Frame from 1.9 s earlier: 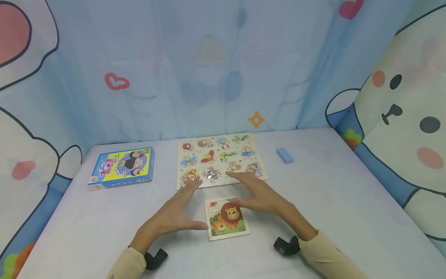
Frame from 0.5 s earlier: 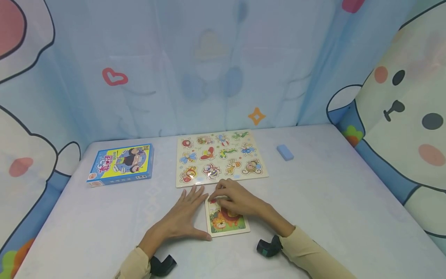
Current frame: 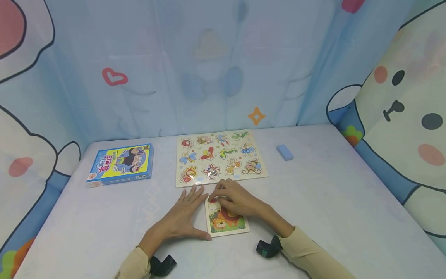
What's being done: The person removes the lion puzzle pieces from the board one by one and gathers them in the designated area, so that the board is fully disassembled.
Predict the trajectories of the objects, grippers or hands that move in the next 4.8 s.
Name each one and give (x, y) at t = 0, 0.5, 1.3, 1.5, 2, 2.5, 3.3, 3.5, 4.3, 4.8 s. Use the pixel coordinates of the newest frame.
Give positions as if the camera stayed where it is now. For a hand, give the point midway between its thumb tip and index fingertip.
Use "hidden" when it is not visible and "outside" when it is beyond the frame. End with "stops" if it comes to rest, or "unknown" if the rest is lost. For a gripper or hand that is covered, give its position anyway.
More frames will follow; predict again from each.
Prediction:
cream jigsaw piece with pink butterfly: (213, 202) (213, 202) (213, 202) (214, 202) (214, 202) (213, 202) (216, 196) (225, 191) (255, 195) (255, 195)
right hand: (227, 198) (227, 197) (226, 197) (227, 196) (228, 198) (227, 198) (229, 191) (238, 187) (265, 190) (266, 190)

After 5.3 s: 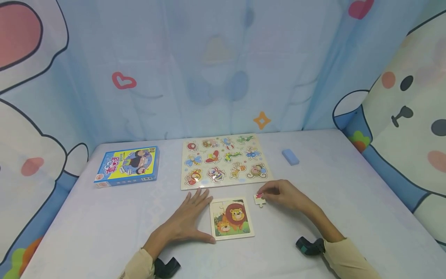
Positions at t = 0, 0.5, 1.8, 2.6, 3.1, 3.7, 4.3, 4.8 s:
right hand: (271, 194) (271, 194) (236, 206) (237, 205) (239, 203) (240, 202) (241, 200) (242, 196)

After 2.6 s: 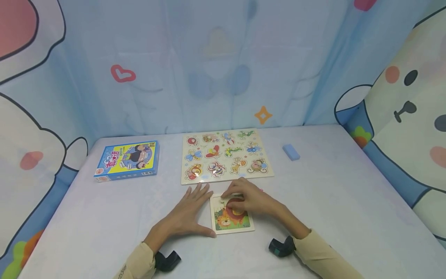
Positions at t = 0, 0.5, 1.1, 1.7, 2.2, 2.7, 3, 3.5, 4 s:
cream jigsaw piece with brown mane patch: (228, 200) (228, 199) (229, 198) (229, 199) (230, 196) (250, 181) (271, 185) (275, 192) (275, 191)
right hand: (237, 201) (239, 198) (240, 197) (241, 196) (242, 192) (263, 177) (284, 180) (287, 187) (288, 187)

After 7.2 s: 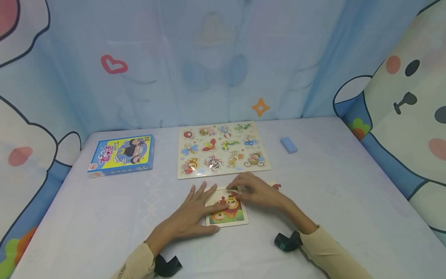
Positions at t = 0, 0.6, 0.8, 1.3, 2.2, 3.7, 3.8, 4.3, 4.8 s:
jigsaw piece with lion mane and leaves: (233, 193) (234, 192) (233, 193) (270, 172) (289, 186) stops
right hand: (243, 192) (244, 191) (245, 191) (280, 170) (302, 183) (233, 201) stops

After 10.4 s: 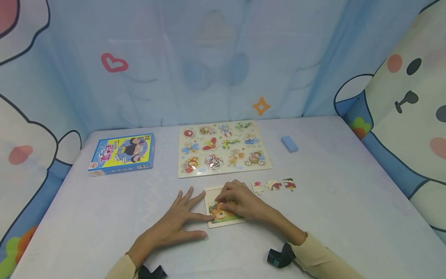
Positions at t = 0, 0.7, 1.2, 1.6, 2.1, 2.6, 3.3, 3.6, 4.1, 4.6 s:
jigsaw piece with cub ear and greenery: (215, 205) (222, 199) (257, 192) (262, 202) (263, 202) (263, 202) (263, 202) (264, 202) hidden hidden
right hand: (230, 203) (238, 193) (271, 189) (275, 198) (277, 197) (279, 198) (278, 197) (270, 188) (237, 192) (240, 198)

